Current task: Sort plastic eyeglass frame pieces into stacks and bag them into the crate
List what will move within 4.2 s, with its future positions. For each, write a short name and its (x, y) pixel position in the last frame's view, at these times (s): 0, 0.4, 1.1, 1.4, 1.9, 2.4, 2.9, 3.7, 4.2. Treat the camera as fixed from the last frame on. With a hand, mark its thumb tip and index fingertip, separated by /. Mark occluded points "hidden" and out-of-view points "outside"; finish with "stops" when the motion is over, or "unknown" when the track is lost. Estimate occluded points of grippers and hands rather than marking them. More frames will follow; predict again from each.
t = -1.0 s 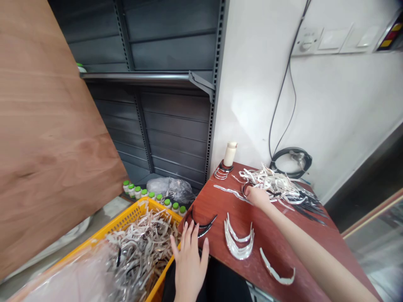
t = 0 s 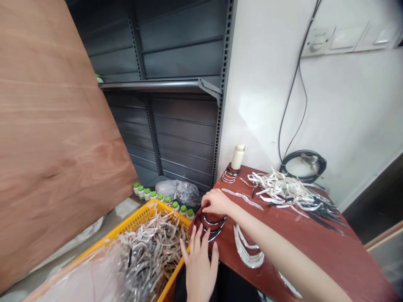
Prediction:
black curved frame piece: hidden hidden (253, 191) (255, 193) (212, 208) (216, 224) (214, 225) (214, 225) hidden
black curved frame piece: hidden hidden hidden hidden hidden (278, 205) (279, 206) (232, 202) (207, 226)
left hand: (211, 245)/(211, 229) (212, 245)/(210, 229) (213, 244)/(209, 228) (214, 244)/(211, 228) (214, 244)/(211, 227) (215, 244)/(211, 228) (215, 244)/(210, 228) (212, 242)/(198, 225) (208, 242)/(196, 228)
right hand: (203, 214)/(203, 210) (211, 219)/(209, 221) (252, 187)/(255, 188) (254, 186)/(254, 187) (218, 213)/(215, 212) (228, 214)/(227, 216) (272, 206)/(269, 206) (227, 192)/(228, 199) (210, 223)/(212, 224)

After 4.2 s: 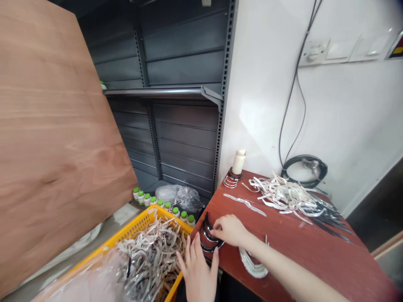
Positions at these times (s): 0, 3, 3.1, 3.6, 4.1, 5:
stack of black frame pieces: (210, 243) (210, 243) (210, 243) (210, 243) (209, 245) (205, 252)
small clear plastic bag: hidden outside outside outside (189, 300) (188, 299)
right hand: (213, 229)/(215, 231) outside outside (212, 264)/(212, 271) (212, 247)/(212, 242) (209, 259)/(202, 250)

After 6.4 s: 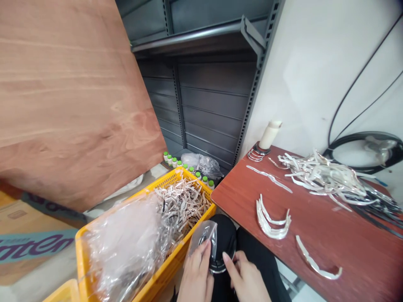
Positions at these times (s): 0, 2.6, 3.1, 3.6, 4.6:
white curved frame piece: hidden (321, 186) (311, 201) (323, 239) hidden
right hand: (226, 253)/(229, 266) (323, 188)/(317, 187) (331, 205)/(324, 209) (331, 247)/(325, 248) (331, 191)/(322, 189)

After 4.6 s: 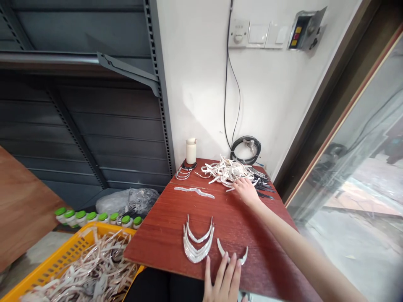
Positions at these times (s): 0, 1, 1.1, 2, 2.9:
white curved frame piece: (233, 188) (194, 214) (192, 212) (205, 215) (190, 243)
left hand: (249, 292)/(241, 262) (217, 287)/(216, 263) (206, 282)/(205, 258) (191, 278)/(187, 252) (193, 269)/(187, 248)
right hand: (235, 188)/(232, 188) (200, 215)/(197, 217) (196, 214)/(193, 216) (198, 206)/(198, 212) (193, 237)/(187, 238)

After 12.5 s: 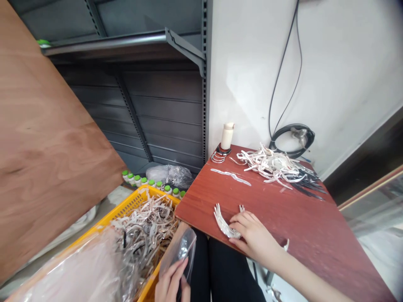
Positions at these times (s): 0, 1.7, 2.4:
stack of white frame pieces: (227, 228) outside (188, 284)
small clear plastic bag: (179, 253) (173, 267) (173, 268)
left hand: (180, 277)/(185, 261) (176, 301)/(181, 259) outside/(186, 268)
right hand: (233, 239)/(230, 231) outside (192, 288)/(188, 287)

